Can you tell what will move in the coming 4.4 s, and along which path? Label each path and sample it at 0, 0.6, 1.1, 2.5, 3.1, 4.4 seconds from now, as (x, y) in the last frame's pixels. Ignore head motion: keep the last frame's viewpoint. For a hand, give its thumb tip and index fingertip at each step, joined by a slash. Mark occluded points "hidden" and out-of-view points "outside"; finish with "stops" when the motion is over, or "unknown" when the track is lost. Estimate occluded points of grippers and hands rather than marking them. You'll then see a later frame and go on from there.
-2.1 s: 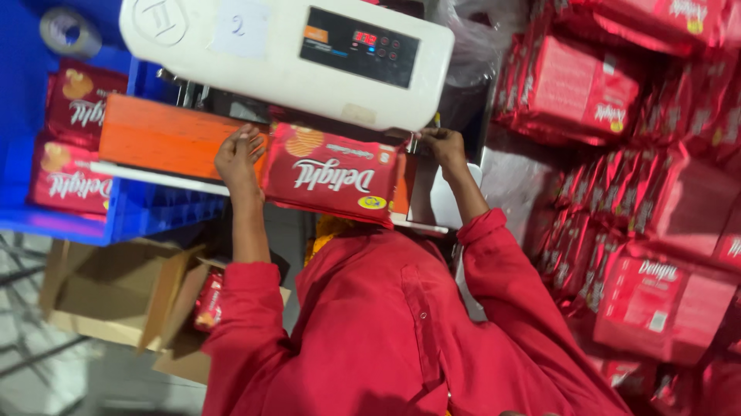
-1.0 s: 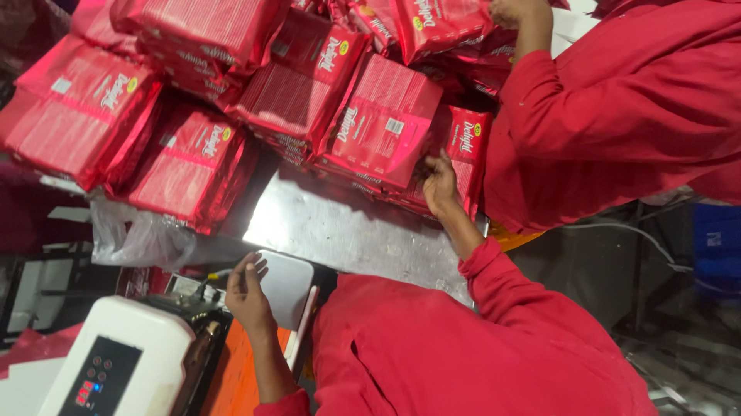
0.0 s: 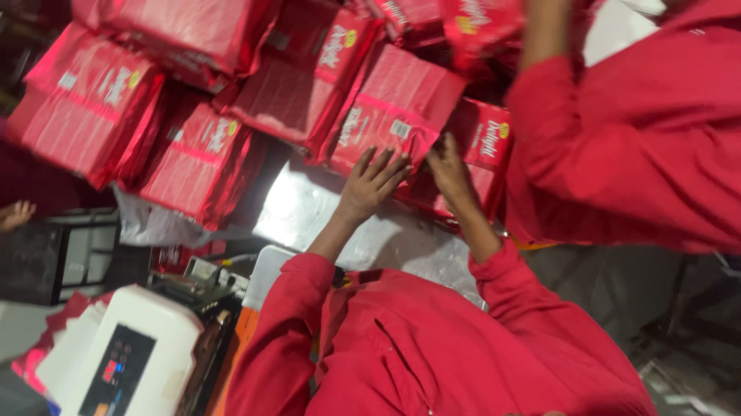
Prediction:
red Delight cookie packet: (394, 116) (266, 264) (261, 297) (262, 288) (273, 293) (323, 208)
red Delight cookie packet: hidden hidden hidden (456, 191) (469, 188) (491, 132)
left hand: (394, 181)/(408, 163) (197, 298)/(232, 275) (272, 329)/(238, 319) (277, 311)/(246, 303) (284, 334)/(246, 330) (395, 213)/(349, 197)
right hand: (426, 145)/(437, 126) (349, 229)/(347, 204) (328, 258)/(300, 244) (385, 170)/(395, 159) (473, 238)/(476, 225) (513, 128)/(540, 96)

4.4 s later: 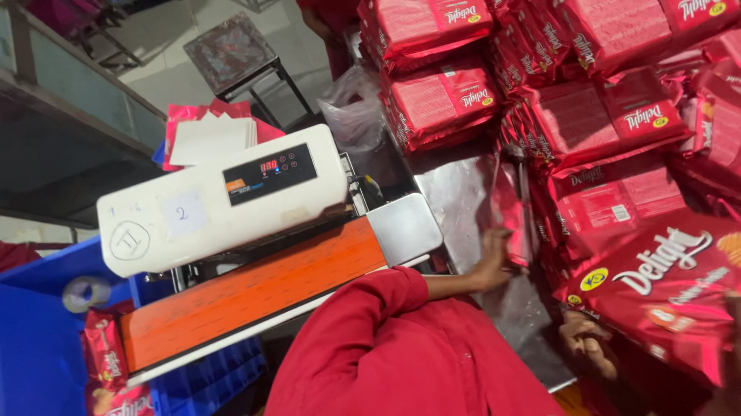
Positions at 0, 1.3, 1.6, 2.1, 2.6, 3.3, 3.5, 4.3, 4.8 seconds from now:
red Delight cookie packet: (509, 214) (395, 229) (412, 226) (388, 228) (410, 214) (411, 217) (408, 231) (380, 227) (369, 226)
red Delight cookie packet: (662, 289) (490, 244) stops
left hand: (528, 270)/(510, 225) (388, 252)/(354, 213) (396, 248)/(371, 225) (364, 241)/(352, 224) (346, 223)/(346, 219) (340, 239)/(344, 239) (334, 258)/(336, 257) (333, 271)/(329, 272) (329, 271)/(327, 270)
right hand: (702, 302)/outside (431, 240)/(412, 211) (426, 218)/(419, 217) (417, 228)/(416, 213) (477, 179)/(475, 176) (470, 205)/(469, 184) (437, 168)/(425, 149) (375, 150)/(353, 143) (316, 110)/(324, 125)

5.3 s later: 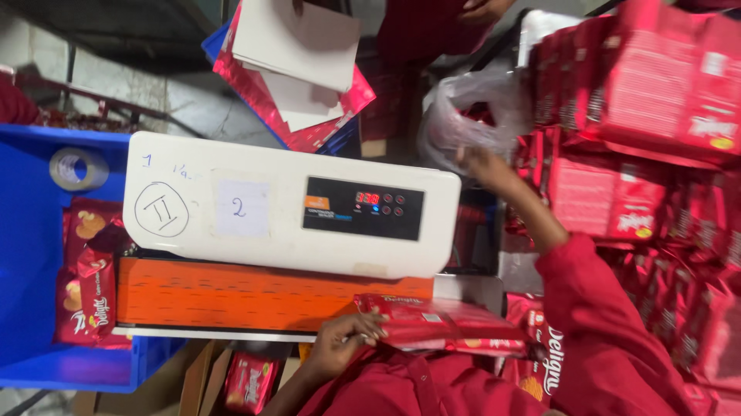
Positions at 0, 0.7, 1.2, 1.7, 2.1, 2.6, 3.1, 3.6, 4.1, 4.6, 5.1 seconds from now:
red Delight cookie packet: (442, 325) outside outside outside outside outside outside (472, 379) (487, 357) (473, 352) (398, 394)
left hand: (369, 335)/(368, 343) (352, 287)/(356, 291) (358, 285)/(363, 291) (363, 288)/(368, 282) (362, 286)/(368, 283) (369, 277)/(376, 272) (384, 252)/(375, 247) (396, 260)/(393, 260) (413, 251)/(416, 259) (401, 245)/(399, 257) (329, 238)/(325, 245)
right hand: (463, 146)/(448, 153) (514, 318)/(522, 297) (526, 323)/(543, 314) (524, 285)/(525, 283) (543, 298)/(545, 303) (539, 299)/(534, 297) (520, 264)/(515, 259) (520, 269)/(516, 262) (543, 275)/(537, 265) (538, 256)/(531, 251) (474, 250)/(467, 242)

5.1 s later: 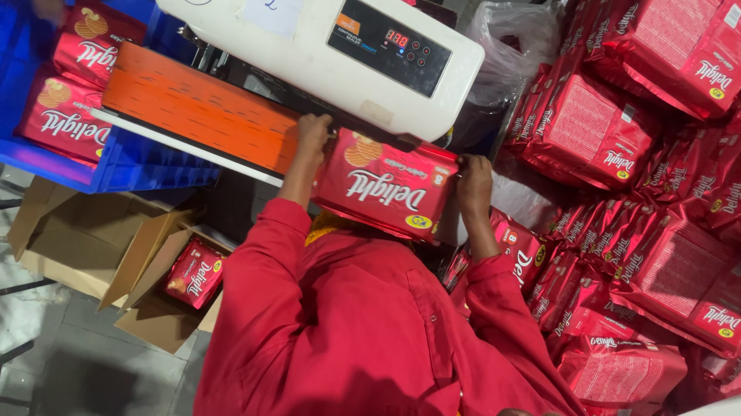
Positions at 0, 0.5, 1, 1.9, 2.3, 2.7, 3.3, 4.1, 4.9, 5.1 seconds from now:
red Delight cookie packet: (386, 185) (351, 137) (263, 160) (263, 160) (263, 160) (263, 160) (263, 160) hidden hidden hidden
red Delight cookie packet: (593, 131) (593, 131) (603, 137) (507, 229) (447, 205) (452, 214) (446, 222) (452, 210) (445, 212) (446, 215)
left hand: (335, 111)/(329, 115) (241, 116)/(240, 104) (246, 100)/(247, 88) (453, 196)/(461, 135) (400, 183)/(405, 135) (390, 162)/(398, 162) (379, 175)/(388, 170) (385, 160)/(391, 162) stops
right hand: (467, 164)/(462, 156) (448, 138)/(458, 131) (555, 73)/(571, 75) (626, 292)/(611, 286) (510, 245)/(515, 229) (495, 256)/(517, 245) (496, 269)/(507, 259) (495, 249)/(515, 247) (515, 239)/(519, 234) (512, 237)/(520, 228)

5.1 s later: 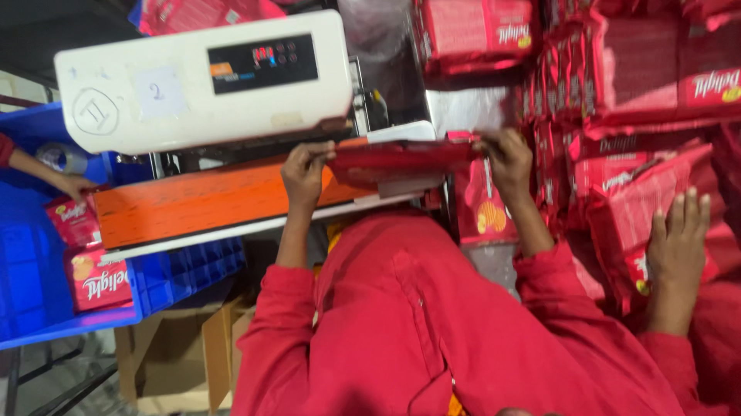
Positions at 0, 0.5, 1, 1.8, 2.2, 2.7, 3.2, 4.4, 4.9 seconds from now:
red Delight cookie packet: (403, 161) (404, 179) (407, 173) (400, 152) (353, 166) (298, 180) (55, 185) stops
red Delight cookie packet: (477, 28) (477, 28) (477, 28) (477, 28) (477, 28) (477, 28) (483, 21) (506, 15) (448, 151)
left hand: (325, 151)/(330, 146) (345, 143)/(343, 144) (353, 144)/(354, 145) (352, 126)/(350, 141) (300, 136)/(295, 144) (221, 181)/(227, 172) (218, 149)/(221, 140) (276, 122)/(280, 113) (375, 155)/(360, 105)
right hand: (478, 142)/(478, 129) (458, 121)/(456, 120) (466, 123)/(465, 123) (473, 97)/(469, 95) (422, 102)/(422, 101) (371, 116)/(375, 111) (436, 53)/(440, 30) (500, 65)/(501, 59) (564, 148)/(554, 141)

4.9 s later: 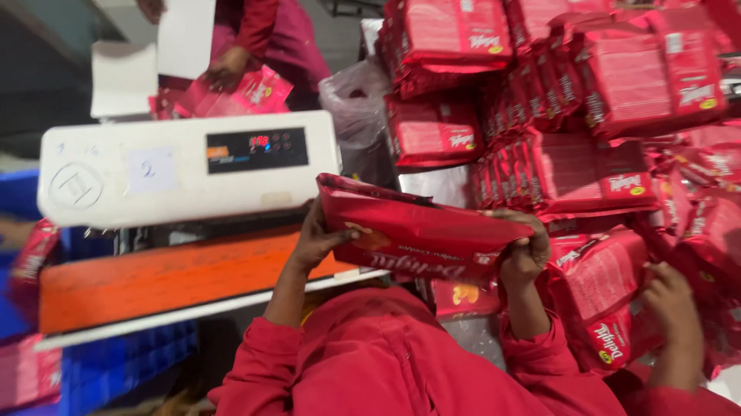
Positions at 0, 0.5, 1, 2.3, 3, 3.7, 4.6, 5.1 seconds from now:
red Delight cookie packet: (423, 233) (377, 235) (398, 233) (386, 231) (390, 229) (378, 253) (402, 240) (383, 236)
left hand: (355, 236)/(341, 191) (325, 247)/(318, 220) (310, 233)/(313, 230) (319, 223)/(320, 217) (313, 218)/(316, 214) (321, 227)/(315, 234) (340, 205)/(345, 211) (312, 211)/(311, 218)
right hand: (519, 234)/(511, 227) (435, 258)/(437, 233) (474, 228)/(479, 226) (453, 215)/(451, 210) (458, 217)/(455, 215) (421, 203)/(415, 200) (449, 200)/(447, 197) (423, 186)/(422, 185)

